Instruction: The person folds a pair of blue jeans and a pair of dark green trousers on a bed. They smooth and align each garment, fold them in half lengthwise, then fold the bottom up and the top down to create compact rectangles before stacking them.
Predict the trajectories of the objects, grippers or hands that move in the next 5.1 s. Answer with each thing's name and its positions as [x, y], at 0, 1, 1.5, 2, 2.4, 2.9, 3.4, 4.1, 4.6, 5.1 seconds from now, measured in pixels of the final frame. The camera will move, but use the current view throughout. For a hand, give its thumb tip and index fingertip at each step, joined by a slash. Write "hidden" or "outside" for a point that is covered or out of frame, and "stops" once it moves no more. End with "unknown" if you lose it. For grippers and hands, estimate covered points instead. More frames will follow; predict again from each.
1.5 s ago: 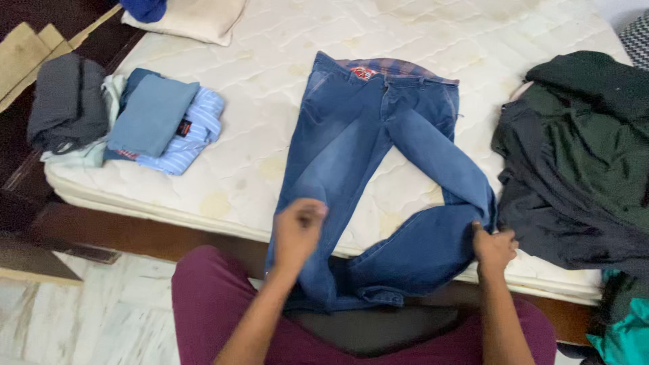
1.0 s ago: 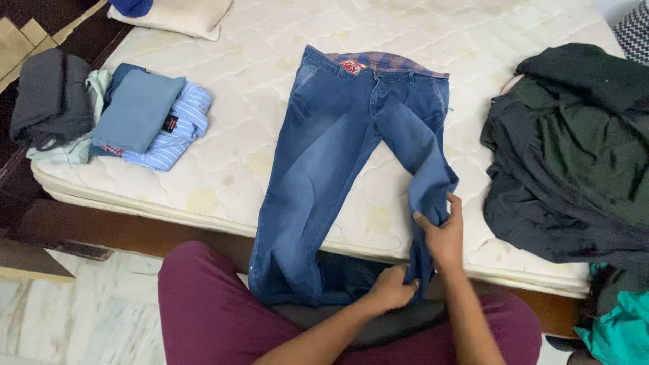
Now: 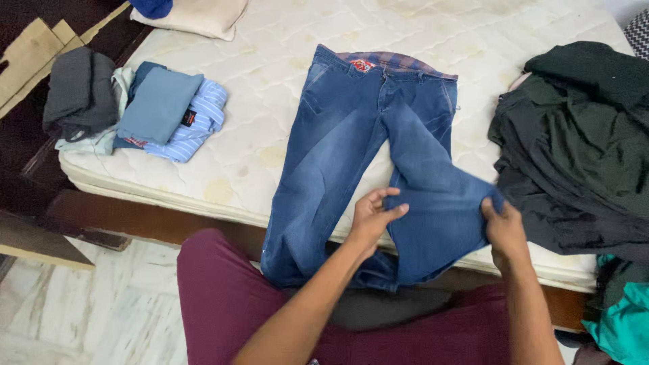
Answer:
blue jeans: [357, 157] [366, 135] [363, 133] [364, 131] [364, 129] [359, 133] [366, 141] [371, 143] [366, 139] [363, 142]
left hand: [407, 209]/[402, 193] [313, 98]/[289, 95] [307, 89]/[303, 89] [303, 91]/[302, 92] [293, 127]/[289, 116] [288, 163]/[287, 158] [290, 232]/[289, 236] [277, 260]/[279, 247] [280, 261]/[278, 244] [282, 268]/[277, 256]
right hand: [485, 200]/[478, 197] [435, 117]/[462, 117] [437, 99]/[459, 95] [435, 115]/[463, 98] [435, 143]/[459, 122] [416, 166]/[431, 139] [287, 249]/[323, 208] [326, 265]/[322, 269] [333, 272]/[324, 268] [310, 273]/[328, 259]

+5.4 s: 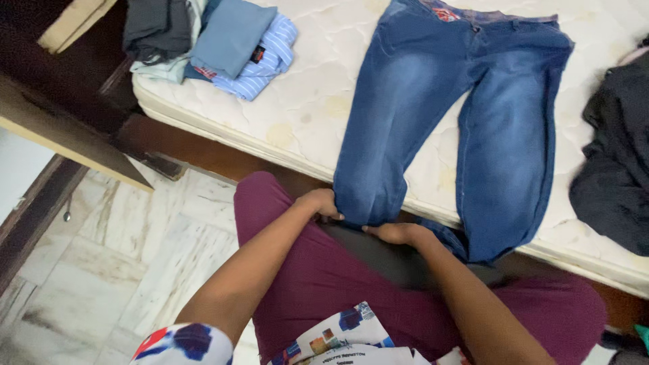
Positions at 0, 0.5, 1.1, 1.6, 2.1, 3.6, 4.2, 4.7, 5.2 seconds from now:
blue jeans: [444, 101] [438, 101] [438, 106] [439, 93] [442, 87] [449, 98] [451, 108] [447, 105] [445, 109]
left hand: [343, 219]/[333, 213] [443, 247]/[429, 239] [426, 236]/[423, 230] [418, 187]/[391, 137] [414, 186]/[389, 134] [465, 231]/[458, 223] [472, 245]/[459, 239] [379, 166]/[366, 157] [350, 177]/[345, 172]
right hand: [362, 230]/[376, 225] [471, 255]/[486, 259] [457, 245]/[477, 237] [471, 221]/[505, 175] [473, 220]/[505, 168] [482, 258]/[488, 256] [528, 241]/[528, 230] [528, 223]/[534, 216] [391, 203]/[396, 205]

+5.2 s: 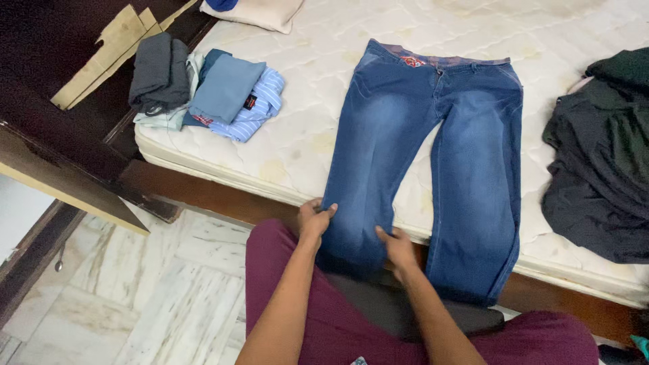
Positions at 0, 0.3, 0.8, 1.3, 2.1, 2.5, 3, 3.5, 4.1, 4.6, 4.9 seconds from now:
blue jeans: [418, 140] [419, 132] [419, 144] [415, 146] [414, 151] [418, 148] [419, 147] [419, 152] [415, 156] [419, 157] [419, 148]
left hand: [337, 205]/[331, 202] [336, 215]/[324, 208] [342, 205]/[343, 203] [450, 227]/[434, 216] [424, 213]/[421, 213] [345, 161]/[329, 149] [332, 159]/[332, 163] [338, 170]/[329, 161] [448, 193]/[431, 173] [439, 195]/[435, 178] [445, 172]/[448, 149]
right hand: [377, 229]/[382, 231] [394, 232]/[398, 241] [460, 219]/[469, 223] [522, 226]/[512, 225] [525, 253]/[535, 248] [449, 187]/[449, 193] [420, 173]/[416, 182] [415, 188]/[420, 193] [505, 199]/[532, 194] [528, 201]/[518, 203] [538, 174]/[542, 165]

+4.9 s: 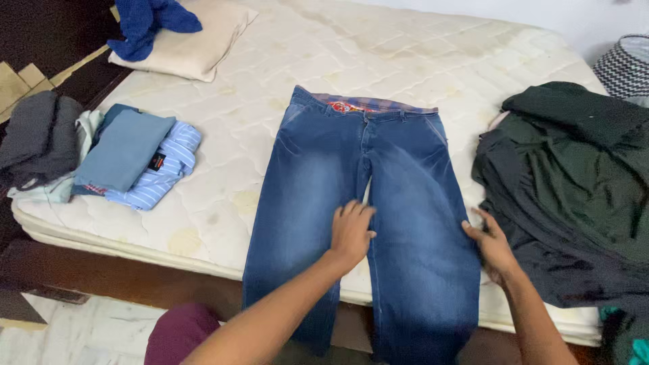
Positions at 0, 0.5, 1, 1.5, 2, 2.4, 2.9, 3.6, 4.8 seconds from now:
blue jeans: [355, 198] [370, 193] [357, 198] [310, 202] [310, 218] [304, 227] [305, 226] [312, 216] [306, 218]
left hand: [376, 230]/[376, 205] [374, 256]/[384, 195] [360, 243]/[353, 207] [265, 219]/[263, 205] [266, 217]/[266, 206] [310, 255]/[293, 248] [322, 256]/[302, 254] [255, 308]/[255, 284] [255, 264]/[251, 265]
right hand: [468, 225]/[472, 213] [452, 183]/[446, 188] [419, 146]/[431, 137] [262, 196]/[262, 164] [367, 260]/[367, 255] [363, 278]/[370, 255] [304, 313]/[307, 291] [319, 304]/[337, 299] [321, 294]/[331, 299]

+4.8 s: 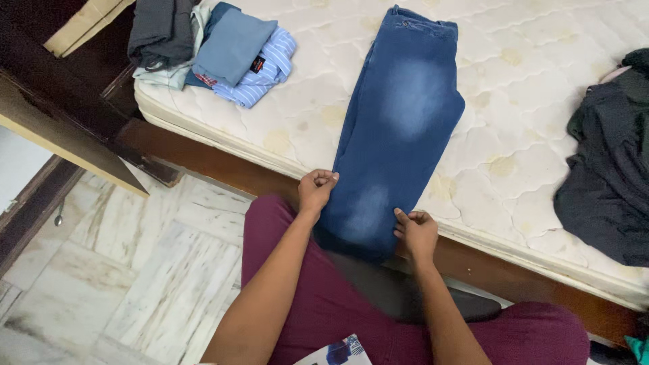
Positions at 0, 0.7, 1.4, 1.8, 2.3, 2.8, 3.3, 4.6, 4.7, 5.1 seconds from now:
blue jeans: [393, 140] [396, 140] [405, 152] [400, 151] [401, 144] [399, 146] [402, 160] [405, 177] stops
left hand: [337, 176]/[333, 177] [336, 184]/[325, 189] [363, 216]/[350, 206] [366, 196]/[352, 192] [366, 194]/[357, 181] [363, 200]/[347, 209] [363, 224]/[350, 223] [349, 256]/[343, 244] [349, 233]/[341, 227] [367, 133]/[354, 124]
right hand: [397, 210]/[405, 217] [393, 221]/[403, 224] [430, 245]/[442, 241] [404, 169]/[397, 161] [372, 157]/[367, 153] [375, 198]/[376, 171] [425, 221]/[452, 210] [422, 285]/[431, 276] [435, 278]/[446, 273] [473, 155]/[473, 157]

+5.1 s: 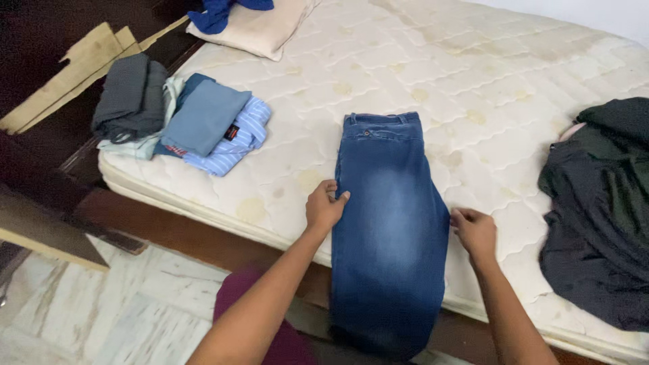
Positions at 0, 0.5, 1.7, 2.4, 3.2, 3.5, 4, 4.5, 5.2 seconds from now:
blue jeans: [389, 233] [395, 219] [390, 201] [390, 192] [386, 186] [380, 184] [388, 182] [383, 210] [384, 227]
left hand: [348, 193]/[334, 184] [352, 173]/[341, 175] [347, 151]/[342, 145] [346, 154]/[342, 149] [345, 154]/[344, 156] [343, 153]/[343, 155] [342, 150]/[340, 153] [344, 177]/[331, 167] [340, 234]/[326, 218]
right hand: [454, 211]/[454, 212] [450, 184]/[447, 188] [408, 116]/[407, 112] [349, 111]/[347, 111] [340, 109]/[345, 100] [337, 99]/[339, 84] [373, 148]/[374, 125] [417, 216]/[444, 197] [424, 242]/[436, 239]

